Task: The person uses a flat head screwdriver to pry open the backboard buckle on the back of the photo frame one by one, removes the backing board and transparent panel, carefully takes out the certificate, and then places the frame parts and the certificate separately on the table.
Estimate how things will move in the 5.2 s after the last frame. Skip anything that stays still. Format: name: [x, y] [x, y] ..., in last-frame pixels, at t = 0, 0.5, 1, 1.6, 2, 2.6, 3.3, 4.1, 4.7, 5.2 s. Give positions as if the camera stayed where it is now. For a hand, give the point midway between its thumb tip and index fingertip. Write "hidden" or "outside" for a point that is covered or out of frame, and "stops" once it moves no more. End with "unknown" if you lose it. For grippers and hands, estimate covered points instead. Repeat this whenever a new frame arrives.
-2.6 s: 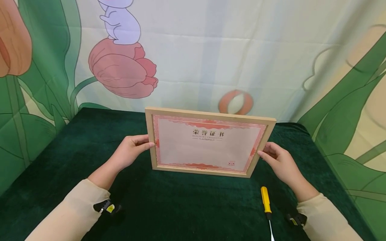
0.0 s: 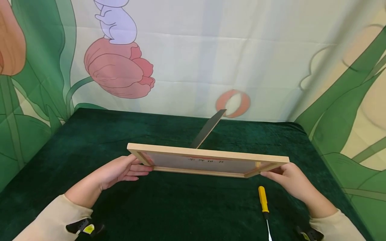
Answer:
wooden photo frame with black stand: [205, 160] [209, 171] [208, 174] [208, 172] [206, 172] [202, 176] [200, 181] [200, 184] stops
left hand: [151, 153] [151, 156] [153, 154] [154, 154] [154, 159] [154, 161] [153, 163] [156, 166] stops
right hand: [255, 164] [258, 170] [259, 173] [258, 162] [257, 159] [251, 168] [249, 168] [248, 169] stops

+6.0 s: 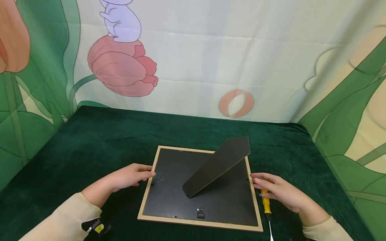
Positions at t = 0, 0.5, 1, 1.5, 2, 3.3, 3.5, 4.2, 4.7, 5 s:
left hand: [159, 168] [159, 177] [158, 189] stops
right hand: [248, 171] [247, 157] [246, 149] [244, 149] [246, 154] [240, 166] [239, 166] [237, 169] [241, 166] [246, 166]

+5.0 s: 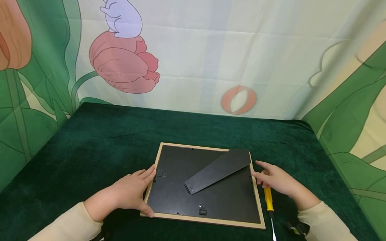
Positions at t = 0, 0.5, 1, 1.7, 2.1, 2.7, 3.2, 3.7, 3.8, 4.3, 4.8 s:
yellow-handled flat head screwdriver: [270, 208] [270, 208] [269, 200] [231, 175] [214, 180] [188, 184] [174, 186] [177, 184] [179, 183] [177, 182] [173, 181]
right hand: [249, 163] [257, 175] [258, 175] [239, 167] [221, 173] [198, 180] [183, 185] [180, 179] [182, 178] [178, 178] [174, 177]

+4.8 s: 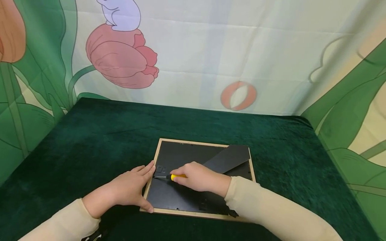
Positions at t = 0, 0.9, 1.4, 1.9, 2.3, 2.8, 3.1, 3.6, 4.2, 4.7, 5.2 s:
yellow-handled flat head screwdriver: [173, 177] [168, 172] [161, 169] [155, 169] [150, 168] [157, 171] [169, 168] [154, 169] [154, 170] [184, 157] [199, 152]
right hand: [173, 173] [169, 164] [159, 154] [148, 155] [142, 154] [153, 163] [167, 170] [154, 162] [152, 164] [183, 157] [198, 151]

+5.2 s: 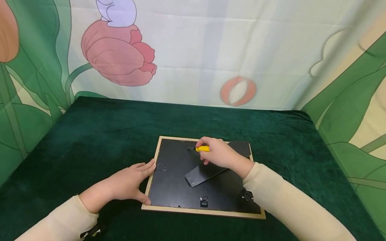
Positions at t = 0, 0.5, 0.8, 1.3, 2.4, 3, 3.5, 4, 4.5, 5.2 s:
yellow-handled flat head screwdriver: [199, 149] [200, 149] [200, 150] [197, 150] [203, 147] [203, 138] [206, 136] [202, 148] [206, 139] [209, 140]
right hand: [198, 148] [199, 147] [199, 149] [198, 150] [201, 143] [203, 138] [205, 132] [201, 146] [204, 137] [211, 140]

